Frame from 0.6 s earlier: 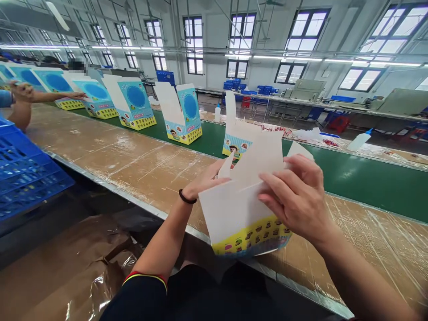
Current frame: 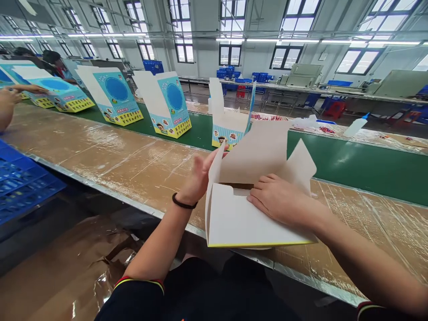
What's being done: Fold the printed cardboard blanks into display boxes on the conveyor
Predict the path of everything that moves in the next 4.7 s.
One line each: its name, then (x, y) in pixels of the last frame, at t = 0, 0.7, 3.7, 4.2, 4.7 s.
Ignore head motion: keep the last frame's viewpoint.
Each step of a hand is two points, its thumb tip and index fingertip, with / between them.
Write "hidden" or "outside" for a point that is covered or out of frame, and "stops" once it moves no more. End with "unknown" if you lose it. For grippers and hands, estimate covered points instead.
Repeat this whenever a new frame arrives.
blue and yellow printed display box: (257, 196) (257, 200) (96, 125) stops
brown paper-wrapped bundle of blanks: (60, 281) (60, 281) outside outside outside
left hand: (210, 154)/(229, 152) (227, 172)/(232, 154) unknown

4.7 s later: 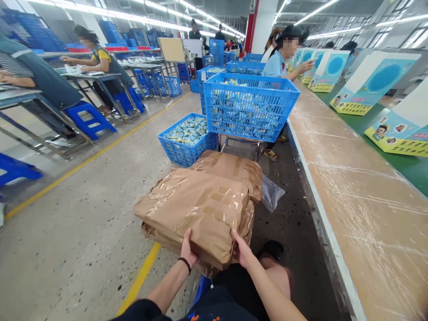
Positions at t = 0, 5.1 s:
brown paper-wrapped bundle of blanks: (194, 212) (268, 296)

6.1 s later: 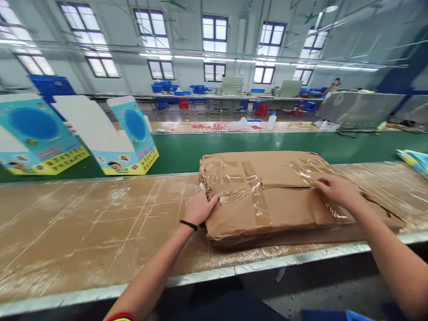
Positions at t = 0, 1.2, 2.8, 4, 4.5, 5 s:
brown paper-wrapped bundle of blanks: (281, 196) (283, 203) (278, 202) (273, 202) (269, 198) (275, 201)
left hand: (214, 195)/(205, 202) (219, 205)/(210, 211) (297, 186)/(292, 190) (305, 206)/(295, 199) (297, 213)/(295, 208) unknown
right hand: (308, 185)/(306, 191) (275, 169)/(272, 170) (301, 165)/(306, 178) (294, 174)/(303, 193) (323, 187)/(315, 205) (342, 195)/(344, 217)

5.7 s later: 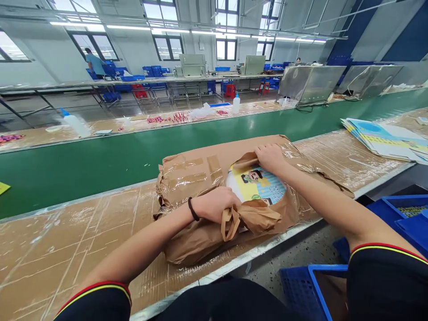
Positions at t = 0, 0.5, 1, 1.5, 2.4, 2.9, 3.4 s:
brown paper-wrapped bundle of blanks: (234, 196) (239, 198) (243, 196) (237, 196) (234, 202) (231, 209) (231, 209)
torn brown paper scrap: hidden hidden hidden (117, 134) hidden hidden outside
left hand: (236, 219)/(230, 218) (233, 162)/(232, 154) (238, 157)/(236, 159) (129, 140)/(138, 144) unknown
right hand: (261, 152)/(259, 152) (245, 160)/(243, 154) (251, 148)/(251, 151) (202, 136)/(202, 132) unknown

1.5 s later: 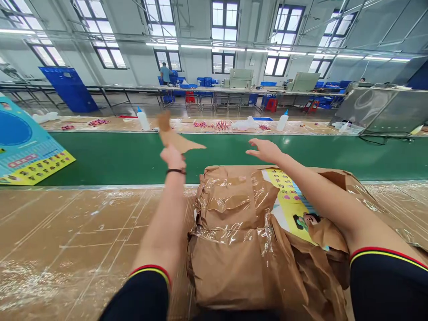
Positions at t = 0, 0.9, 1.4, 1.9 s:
brown paper-wrapped bundle of blanks: (274, 232) (286, 252) (304, 284) (304, 284)

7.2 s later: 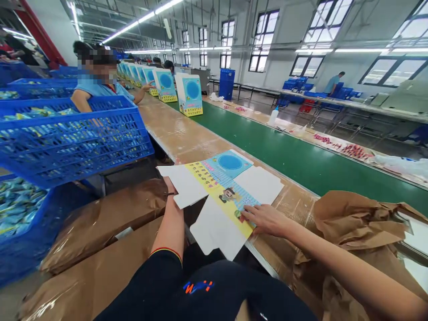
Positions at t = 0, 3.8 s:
stack of flat printed blanks: (222, 192) (259, 231)
printed cardboard box blank: (224, 185) (254, 144)
right hand: (250, 226)/(243, 216) (312, 153)/(295, 113)

